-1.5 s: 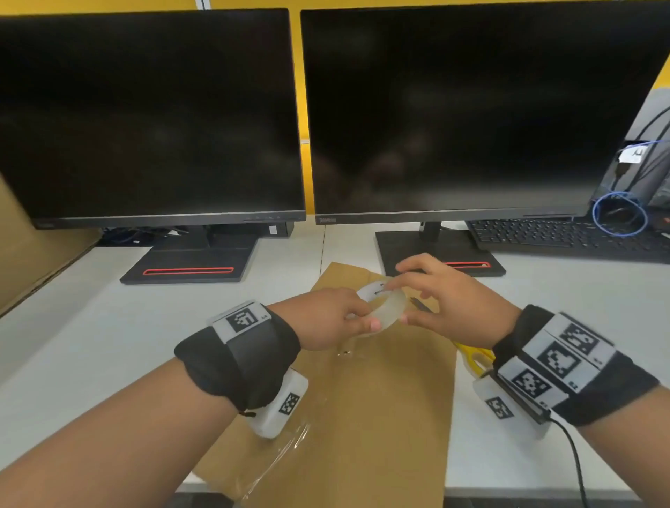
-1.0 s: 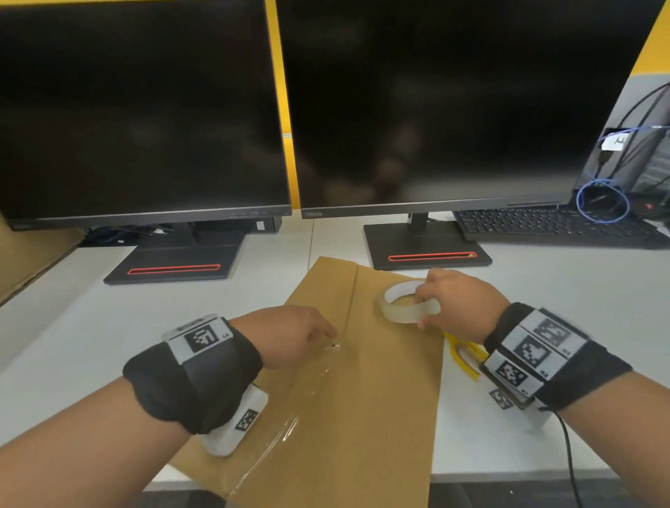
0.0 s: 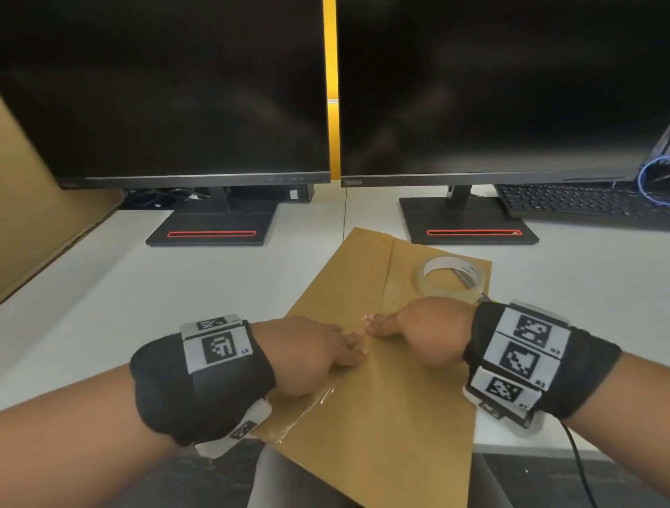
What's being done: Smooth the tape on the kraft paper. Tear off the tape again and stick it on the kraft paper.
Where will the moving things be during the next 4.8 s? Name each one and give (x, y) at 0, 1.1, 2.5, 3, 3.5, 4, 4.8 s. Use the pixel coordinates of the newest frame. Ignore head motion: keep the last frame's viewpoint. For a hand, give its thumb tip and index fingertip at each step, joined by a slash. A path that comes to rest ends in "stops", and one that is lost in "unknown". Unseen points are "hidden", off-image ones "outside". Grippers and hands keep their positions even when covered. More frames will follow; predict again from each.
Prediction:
clear tape roll: (451, 279) (451, 279) (440, 289) (447, 284) (450, 283) (461, 265) (421, 270)
brown kraft paper envelope: (382, 361) (382, 361) (355, 350) (342, 326) (339, 304) (339, 304) (362, 301)
yellow-handled scissors: (546, 328) (546, 328) (546, 328) (546, 328) (537, 345) (549, 317) (532, 344)
left hand: (326, 358)/(375, 348) (255, 447)/(324, 408) (317, 436)/(321, 394) (381, 367)/(409, 322) (495, 387)/(504, 354) (481, 356)/(492, 327) (394, 369)/(421, 333)
right hand: (391, 328)/(368, 310) (382, 337)/(365, 321) (453, 306)/(440, 278) (463, 292)/(458, 288) (465, 290)/(463, 286) (475, 271)/(472, 267) (440, 276)/(439, 274)

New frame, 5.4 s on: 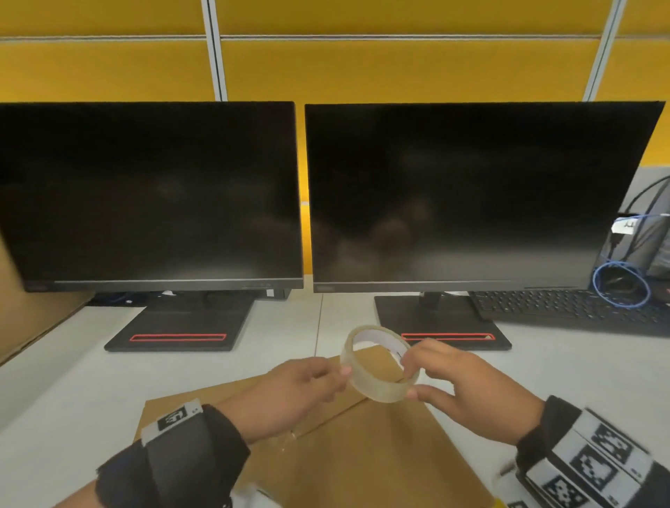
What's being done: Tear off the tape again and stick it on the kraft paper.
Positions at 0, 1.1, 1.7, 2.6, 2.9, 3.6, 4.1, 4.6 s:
clear tape roll: (379, 363) (334, 370) (344, 376) (358, 377) (360, 368) (368, 390) (362, 401) (373, 398)
left hand: (353, 370)/(355, 386) (357, 401)/(339, 387) (353, 392)/(347, 380) (380, 389)/(362, 371) (368, 377)/(359, 363) (386, 391)/(380, 373) (397, 393)/(395, 377) (398, 387)/(402, 372)
right hand: (405, 393)/(402, 384) (350, 372)/(345, 365) (377, 350)/(376, 363) (386, 359)/(393, 365) (389, 358)/(392, 365) (408, 380)/(408, 391) (405, 407)/(408, 409) (413, 411)/(419, 410)

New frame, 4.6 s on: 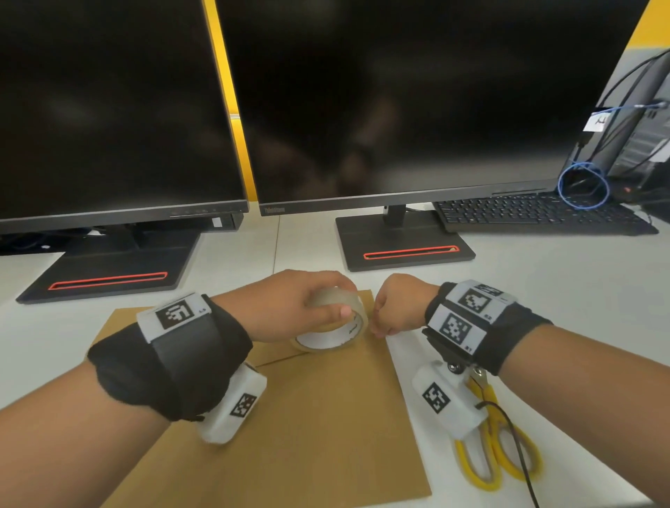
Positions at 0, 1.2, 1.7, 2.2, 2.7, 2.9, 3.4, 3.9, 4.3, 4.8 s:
clear tape roll: (330, 320) hidden hidden hidden (273, 354) (235, 362) (164, 374) (160, 382) (150, 378) (103, 396)
left hand: (356, 306)/(362, 290) (327, 343)/(314, 355) (329, 342)/(320, 352) (329, 346)/(334, 338) (297, 328)/(285, 333) (287, 328)/(273, 328) (249, 336)/(261, 321) (254, 341)/(266, 341) (251, 320)/(242, 323) (214, 345)/(178, 347)
right hand: (376, 327)/(382, 325) (383, 325)/(384, 320) (388, 332)/(387, 332) (368, 340)/(342, 344) (352, 352)/(337, 340) (348, 354)/(341, 344) (364, 350)/(325, 348) (354, 359)/(313, 351) (343, 367)/(287, 359) (342, 369)/(288, 355)

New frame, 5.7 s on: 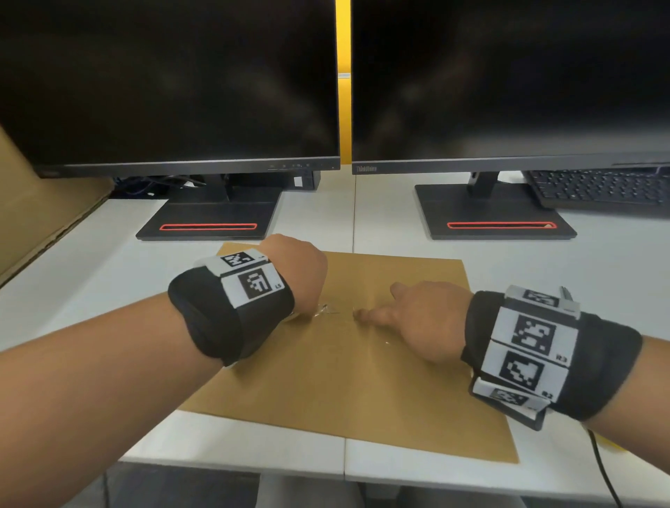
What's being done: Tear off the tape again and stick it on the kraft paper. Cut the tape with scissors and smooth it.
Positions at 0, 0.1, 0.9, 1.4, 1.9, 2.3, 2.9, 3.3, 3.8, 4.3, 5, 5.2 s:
clear tape roll: hidden hidden hidden hidden (286, 275) (286, 275) (286, 275) (286, 275) (286, 275) (286, 275) (300, 293) (297, 288)
yellow-handled scissors: (605, 441) (605, 441) (605, 441) (605, 441) (605, 441) (605, 441) (598, 395) (594, 367) (587, 366) (505, 326) (435, 343) (441, 342)
left hand: (313, 299)/(295, 292) (314, 299)/(299, 292) (320, 301)/(298, 292) (320, 300)/(301, 296) (341, 305)/(357, 310) (344, 310)/(351, 315) (370, 321)/(396, 309) (406, 336)/(402, 306) (411, 331)/(407, 301) (403, 331)/(394, 304) (327, 302)/(324, 272) (333, 295)/(316, 272)
right hand: (404, 332)/(363, 315) (405, 338)/(359, 317) (384, 326)/(355, 317) (405, 326)/(353, 312) (423, 327)/(387, 308) (451, 335)/(398, 314) (487, 323)/(463, 307) (563, 360)/(575, 322) (580, 351)/(570, 322) (493, 306)/(461, 266) (452, 354)/(395, 307) (465, 346)/(399, 310)

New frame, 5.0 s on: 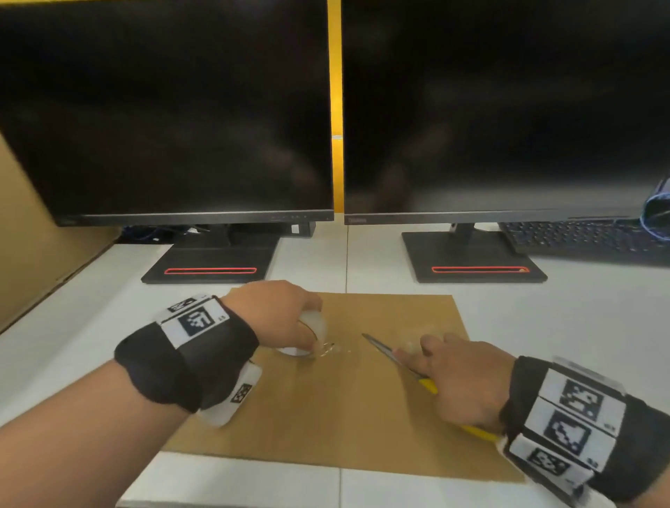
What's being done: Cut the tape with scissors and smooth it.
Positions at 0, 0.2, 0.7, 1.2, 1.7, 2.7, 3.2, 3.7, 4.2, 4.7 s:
clear tape roll: (303, 333) (300, 328) (304, 327) (305, 326) (301, 322) (302, 325) (287, 291) (365, 298) (494, 320) (525, 337)
yellow-handled scissors: (424, 381) (428, 379) (413, 355) (393, 357) (397, 354) (382, 353) (385, 349) (447, 338) (557, 343) (595, 355)
left hand: (323, 342)/(320, 314) (328, 336)/(313, 314) (325, 340)/(320, 318) (323, 337)/(318, 321) (317, 334)/(316, 317) (319, 336)/(320, 321) (307, 288)/(299, 285) (366, 298)/(357, 302) (494, 346)/(470, 341) (528, 359)/(508, 348)
right hand: (439, 391)/(386, 346) (451, 383)/(390, 350) (430, 363)/(393, 343) (394, 359)/(364, 343) (406, 352)/(365, 337) (383, 352)/(351, 345) (387, 354)/(358, 342) (443, 361)/(418, 343) (542, 342)/(548, 337) (577, 354)/(584, 354)

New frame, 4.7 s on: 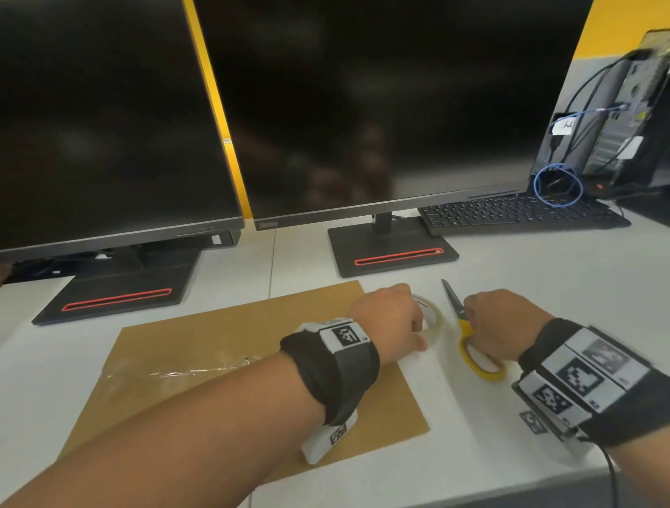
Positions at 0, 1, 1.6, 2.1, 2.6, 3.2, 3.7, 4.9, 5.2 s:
clear tape roll: (424, 319) (412, 310) stops
yellow-handled scissors: (467, 330) (404, 325) stops
left hand: (432, 340)/(416, 331) (227, 347)/(261, 330) (203, 406)/(256, 355) (213, 386)/(251, 357) (242, 377)/(282, 344) (230, 389)/(283, 346) (223, 397)/(269, 356) (130, 389)/(171, 372) (194, 391)/(176, 372)
right hand: (476, 326)/(478, 326) (333, 355)/(307, 350) (315, 387)/(252, 361) (341, 366)/(298, 344) (363, 368)/(319, 332) (366, 351)/(355, 325) (315, 395)/(271, 359) (316, 357)/(286, 357) (360, 348)/(321, 335)

